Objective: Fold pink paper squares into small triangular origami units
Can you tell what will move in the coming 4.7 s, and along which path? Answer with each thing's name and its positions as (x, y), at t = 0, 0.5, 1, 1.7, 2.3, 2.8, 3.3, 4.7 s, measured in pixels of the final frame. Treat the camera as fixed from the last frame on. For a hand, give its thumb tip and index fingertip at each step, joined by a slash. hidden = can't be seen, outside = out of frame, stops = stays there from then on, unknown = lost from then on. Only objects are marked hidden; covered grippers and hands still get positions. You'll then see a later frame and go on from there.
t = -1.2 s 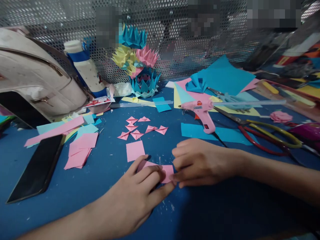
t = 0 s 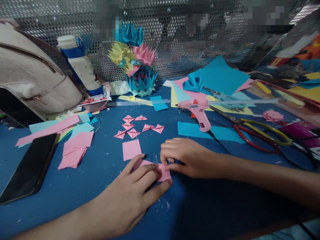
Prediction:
left hand: (150, 196)/(172, 181) (151, 196)/(174, 182) (145, 205)/(177, 196) (147, 189)/(166, 180) (147, 189)/(165, 175) (142, 184)/(168, 171) (140, 183)/(161, 179) (147, 190)/(160, 179)
right hand: (162, 168)/(167, 168) (164, 162)/(166, 162) (163, 163)/(165, 161) (161, 165)/(163, 169) (168, 170)/(167, 165) (165, 165)/(172, 165) (171, 188)/(168, 184) (167, 173)/(165, 171)

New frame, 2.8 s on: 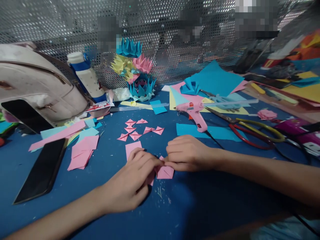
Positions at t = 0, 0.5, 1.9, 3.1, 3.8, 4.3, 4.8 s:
left hand: (144, 181)/(167, 168) (142, 180)/(161, 176) (149, 185)/(160, 177) (145, 189)/(163, 178) (147, 189)/(164, 179) (148, 189)/(164, 180) (153, 190)/(164, 179)
right hand: (165, 163)/(172, 163) (170, 183)/(168, 181) (166, 169)/(165, 169) (166, 174)/(167, 166) (168, 160)/(169, 164) (165, 160)/(169, 164) (164, 159)/(163, 161)

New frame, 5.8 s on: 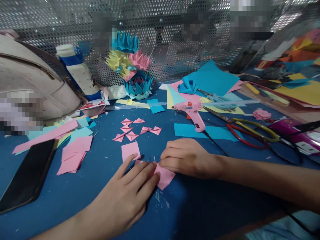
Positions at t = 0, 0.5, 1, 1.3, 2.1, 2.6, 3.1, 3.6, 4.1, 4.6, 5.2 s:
left hand: (149, 193)/(160, 176) (149, 194)/(160, 176) (151, 198)/(161, 175) (150, 199)/(161, 176) (152, 202)/(163, 186) (150, 193)/(160, 178) (151, 195)/(161, 177) (152, 196)/(161, 177) (149, 194)/(162, 178) (150, 196)/(161, 178) (149, 194)/(164, 178)
right hand: (164, 164)/(161, 165) (163, 162)/(161, 165) (163, 167)/(166, 165) (166, 167)/(176, 168) (162, 163)/(162, 164) (162, 167)/(163, 168) (163, 173)/(167, 169) (172, 167)/(183, 167) (165, 167)/(167, 165) (160, 164)/(161, 164) (163, 159)/(164, 161)

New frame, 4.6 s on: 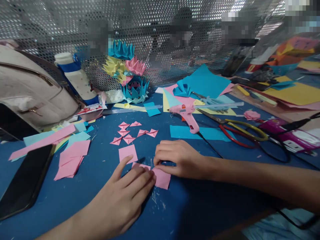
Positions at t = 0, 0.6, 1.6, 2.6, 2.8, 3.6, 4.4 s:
pink paper square: (162, 177) (162, 176) (162, 177) (164, 176) (164, 175) (158, 180) (157, 183)
left hand: (146, 197)/(157, 179) (146, 196)/(159, 180) (147, 198)/(159, 178) (151, 199)/(164, 177) (155, 204)/(164, 178) (160, 220)/(165, 187) (160, 216)/(165, 183)
right hand: (156, 165)/(157, 166) (159, 161)/(160, 163) (165, 170)/(170, 169) (164, 167)/(158, 168) (164, 167)/(161, 170) (166, 182)/(163, 180) (161, 180)/(162, 176)

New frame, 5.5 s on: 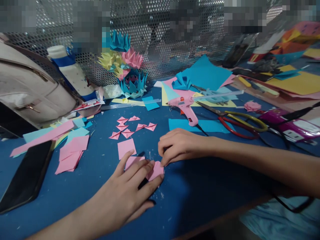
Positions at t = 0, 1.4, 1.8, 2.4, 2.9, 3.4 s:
pink paper square: (157, 171) (157, 172) (157, 173) (157, 169) (156, 175) (157, 179)
left hand: (157, 202)/(163, 176) (156, 200)/(161, 172) (156, 199)/(162, 172) (158, 197)/(164, 173) (158, 196)/(164, 179) (149, 173)/(156, 184)
right hand: (164, 165)/(164, 167) (164, 172)/(162, 168) (165, 166)/(160, 165) (164, 170)/(164, 167) (159, 169)/(159, 170) (158, 155)/(153, 155)

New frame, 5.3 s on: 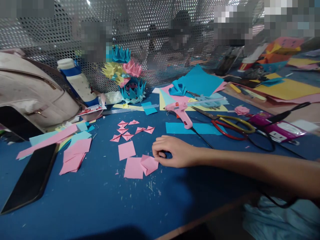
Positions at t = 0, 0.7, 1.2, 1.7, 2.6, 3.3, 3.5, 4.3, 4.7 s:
right hand: (158, 158)/(162, 161) (156, 159)/(162, 160) (156, 159)/(161, 160) (153, 156)/(157, 158) (154, 162)/(155, 162) (152, 160)/(153, 159) (154, 161)/(155, 160) (149, 163)/(153, 165) (157, 163)/(160, 164)

